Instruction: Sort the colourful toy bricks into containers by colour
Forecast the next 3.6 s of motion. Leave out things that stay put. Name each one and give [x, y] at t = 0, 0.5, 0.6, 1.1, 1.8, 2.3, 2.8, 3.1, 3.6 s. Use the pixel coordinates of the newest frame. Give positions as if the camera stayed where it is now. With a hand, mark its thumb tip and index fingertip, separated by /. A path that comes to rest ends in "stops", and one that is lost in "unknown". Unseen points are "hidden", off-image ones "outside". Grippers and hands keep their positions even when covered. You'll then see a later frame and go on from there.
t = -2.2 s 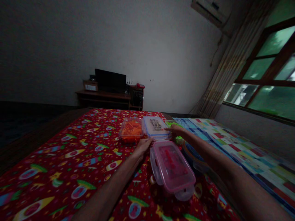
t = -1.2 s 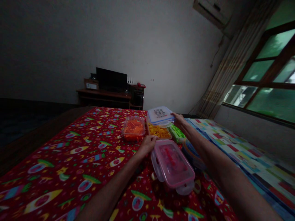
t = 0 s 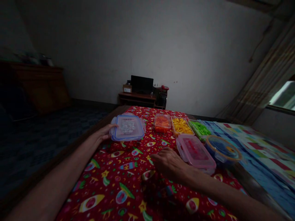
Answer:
blue-rimmed rectangular lid: [127, 127] [123, 124] [122, 123] [125, 123] [129, 125] stops
pink rectangular lid: [195, 152] [195, 152] [195, 152] [195, 152] [197, 149] [198, 147] [198, 146] [198, 152] [196, 152]
round yellow-rimmed lid: [223, 148] [223, 148] [223, 148] [223, 148] [220, 145] [222, 144] [221, 131] [195, 144] [197, 146]
right hand: [157, 162]/[155, 164] [149, 182]/[146, 183] [149, 181]/[146, 183] [148, 181]/[147, 179] [230, 146]/[232, 147] [234, 144]/[235, 144] [230, 139]/[225, 136] [212, 143]/[206, 139] [212, 146]/[208, 145]

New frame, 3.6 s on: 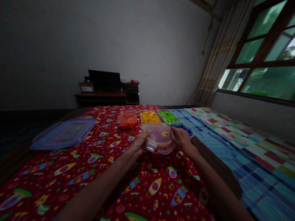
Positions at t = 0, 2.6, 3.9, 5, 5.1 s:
pink rectangular lid: [159, 141] [71, 131] stops
round yellow-rimmed lid: [159, 134] [69, 130] stops
left hand: [153, 132]/[153, 132] [84, 135]/[83, 127] [69, 146]/[73, 136] [128, 123]/[129, 125] [128, 123]/[129, 125]
right hand: [171, 131]/[169, 131] [166, 149]/[160, 143] [167, 149]/[162, 142] stops

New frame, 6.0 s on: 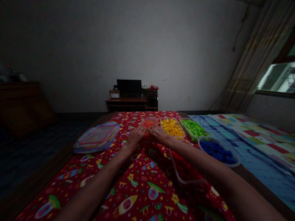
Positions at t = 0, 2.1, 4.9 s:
clear rectangular lid: [149, 123] [150, 124] [100, 133]
left hand: [144, 136]/[147, 134] [143, 131]/[143, 132] [151, 142]/[153, 142]
right hand: [150, 134]/[149, 132] [147, 133]/[146, 133] [210, 125]/[211, 129]

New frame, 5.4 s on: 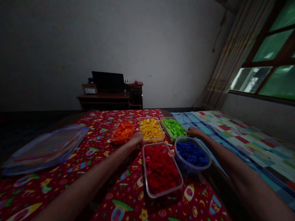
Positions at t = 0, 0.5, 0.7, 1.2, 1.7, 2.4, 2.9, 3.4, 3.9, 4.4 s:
clear container for yellow bricks: [151, 130] [154, 124] [148, 117] [51, 185] [36, 216] [66, 194] [43, 203] [43, 198] [34, 205] [27, 206]
clear container for green bricks: [174, 130] [175, 123] [174, 116] [128, 159] [100, 183] [101, 173] [102, 170] [99, 170] [89, 169] [82, 167]
bunch of yellow bricks: [151, 129] [154, 123] [148, 115] [62, 173] [72, 191] [81, 198] [69, 204] [74, 204] stops
bunch of green bricks: [174, 128] [174, 121] [174, 114] [131, 153] [101, 173] [103, 177] [107, 190] [108, 194] [112, 193] [112, 193]
left hand: [147, 134]/[146, 139] [149, 124]/[150, 120] [139, 118]/[138, 112] [5, 203]/[22, 173] [49, 215]/[47, 183] [77, 206]/[50, 183] [80, 215]/[77, 190] outside/[83, 193] outside/[79, 202] outside/[74, 204]
right hand: [188, 134]/[188, 136] [188, 125]/[186, 125] [190, 121]/[185, 118] [152, 154]/[150, 153] [101, 188]/[105, 175] [91, 194]/[86, 171] [102, 185]/[96, 169] [102, 193]/[93, 179] [99, 196]/[85, 183] [102, 192]/[87, 179]

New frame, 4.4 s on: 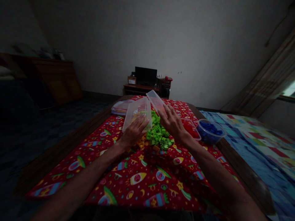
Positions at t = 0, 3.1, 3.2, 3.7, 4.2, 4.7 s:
clear container for yellow bricks: [137, 115] [181, 111] stops
clear container for green bricks: [158, 105] [197, 115] stops
clear container for orange bricks: hidden [165, 105] [165, 105] [164, 102] [160, 110] [151, 115]
bunch of orange bricks: hidden [166, 106] [165, 105] [164, 103] [160, 111] [149, 118]
left hand: [145, 131]/[150, 121] [164, 103]/[163, 104] unknown
right hand: [162, 118]/[158, 111] [206, 110]/[203, 109] [199, 109]/[195, 108] [178, 106]/[178, 111] [165, 106]/[162, 105] [151, 117]/[151, 112]

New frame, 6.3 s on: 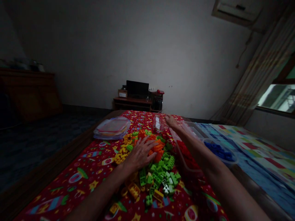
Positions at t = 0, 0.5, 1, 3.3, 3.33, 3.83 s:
clear container for red bricks: [189, 157] [189, 157] [189, 157] [182, 136] [178, 134] [136, 133]
round container for blue bricks: [219, 153] [219, 153] [219, 153] [217, 147] [214, 146] [173, 134]
bunch of orange bricks: [153, 147] [155, 141] [158, 142] [181, 168] stops
left hand: [155, 153]/[159, 144] [157, 154]/[161, 142] [154, 152]/[158, 146] [186, 135]/[180, 129] [181, 133]/[177, 127] [137, 131]/[134, 123]

